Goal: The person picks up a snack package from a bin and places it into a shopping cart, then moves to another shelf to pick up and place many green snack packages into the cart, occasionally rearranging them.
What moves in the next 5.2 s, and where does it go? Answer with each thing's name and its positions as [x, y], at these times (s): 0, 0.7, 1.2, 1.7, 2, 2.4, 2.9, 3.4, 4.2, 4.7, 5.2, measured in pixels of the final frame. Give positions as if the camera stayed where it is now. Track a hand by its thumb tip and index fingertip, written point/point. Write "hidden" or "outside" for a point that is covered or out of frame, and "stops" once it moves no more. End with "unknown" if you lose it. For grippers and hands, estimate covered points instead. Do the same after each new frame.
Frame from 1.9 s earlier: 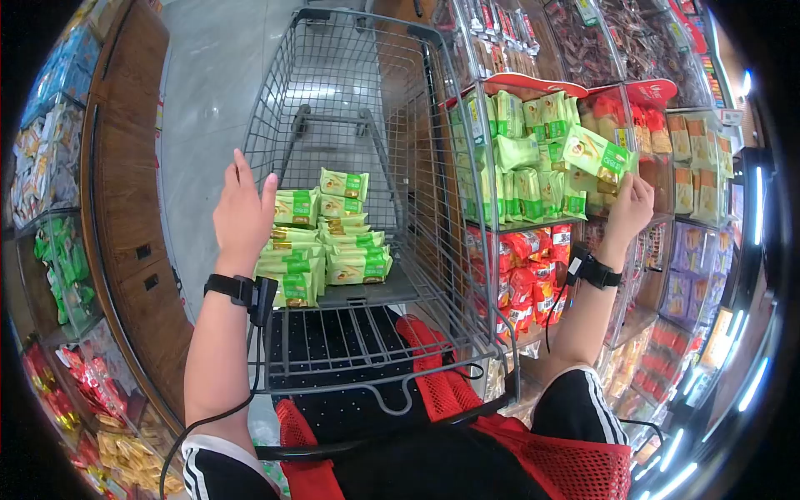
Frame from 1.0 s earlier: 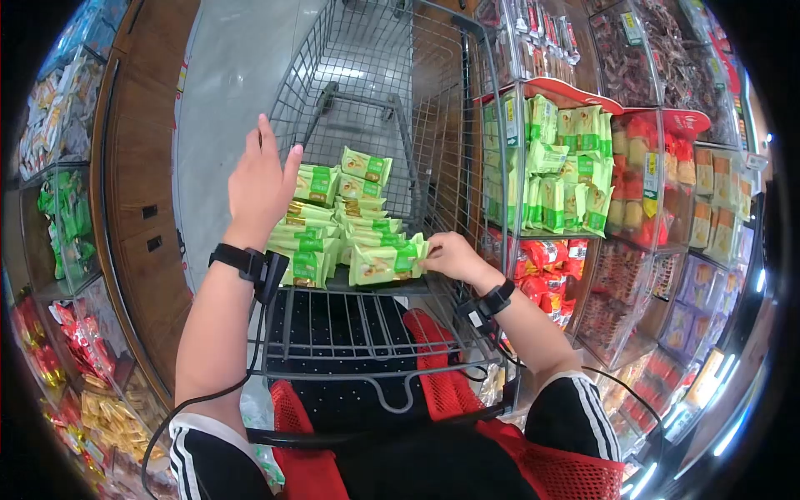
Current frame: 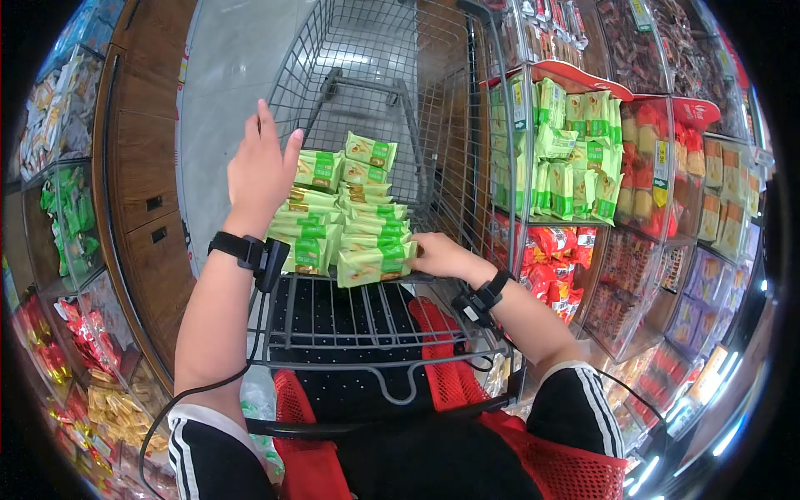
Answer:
green snack package: [555, 142] [555, 142] [611, 138] [628, 190] [548, 212] [317, 271] [307, 270] stops
green snack package: hidden [552, 107] [552, 107] [552, 107] [552, 107] [552, 107] [552, 107] [551, 102] [376, 270] [387, 265] [387, 265]
left hand: [297, 134]/[260, 104] [297, 130]/[262, 101] [295, 132]/[264, 100] [297, 131]/[265, 99] [296, 134]/[261, 103] [294, 136]/[257, 107] [287, 127]/[260, 103] [266, 132]/[265, 100] stops
right hand: [409, 267]/[409, 252] [564, 150]/[576, 123] [591, 143]/[621, 123] [631, 204]/[655, 174] [601, 197]/[543, 137] [310, 273]/[301, 246] [339, 265]/[326, 226] [536, 117]/[565, 103] [396, 281]/[387, 250] [592, 132]/[610, 117] [593, 125]/[614, 129]

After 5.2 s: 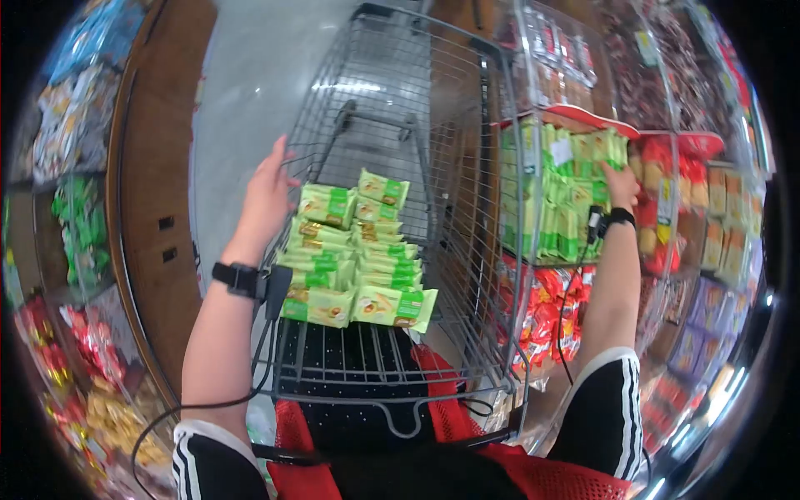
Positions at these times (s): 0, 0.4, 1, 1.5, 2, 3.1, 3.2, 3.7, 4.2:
bunch of green snack packages: [611, 150] [648, 166] [321, 209] stops
green snack package: hidden hidden hidden hidden [583, 221] [323, 357] [319, 350] stops
green snack package: hidden hidden hidden hidden hidden [312, 309] [315, 303] [389, 299] [359, 341]
right hand: [599, 164]/[620, 166] [627, 175]/[655, 174] [328, 218]/[332, 197] [411, 182]/[412, 152] [569, 239]/[593, 206] [330, 342]/[303, 306] [320, 326]/[307, 292] [382, 320]/[375, 274] [385, 352]/[375, 302]

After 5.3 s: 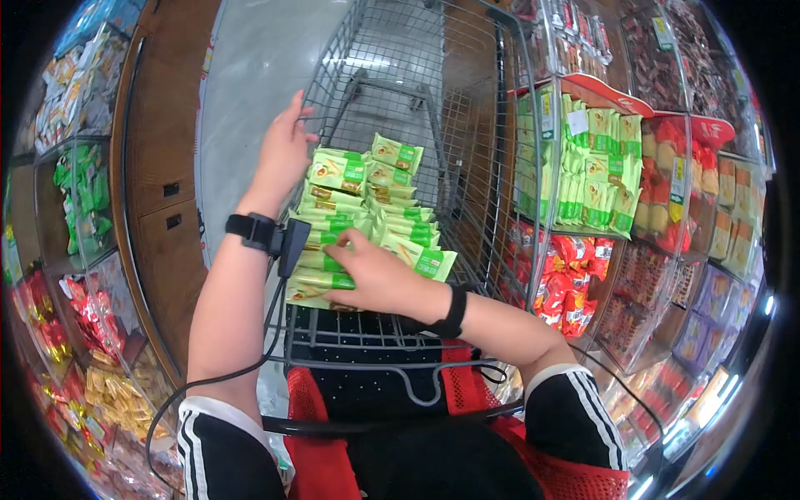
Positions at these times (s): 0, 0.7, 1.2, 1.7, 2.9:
pair of green snack packages: [605, 169] [605, 169] [605, 169] [613, 167] [606, 243]
left hand: [299, 124]/[302, 93] [301, 123]/[300, 94] [300, 120]/[299, 92] [302, 121]/[300, 92] [365, 135]/[361, 100]
right hand: [333, 295]/[330, 250] [343, 285]/[352, 234] [611, 178]/[633, 166] [613, 174]/[624, 169] [653, 265]/[657, 259]

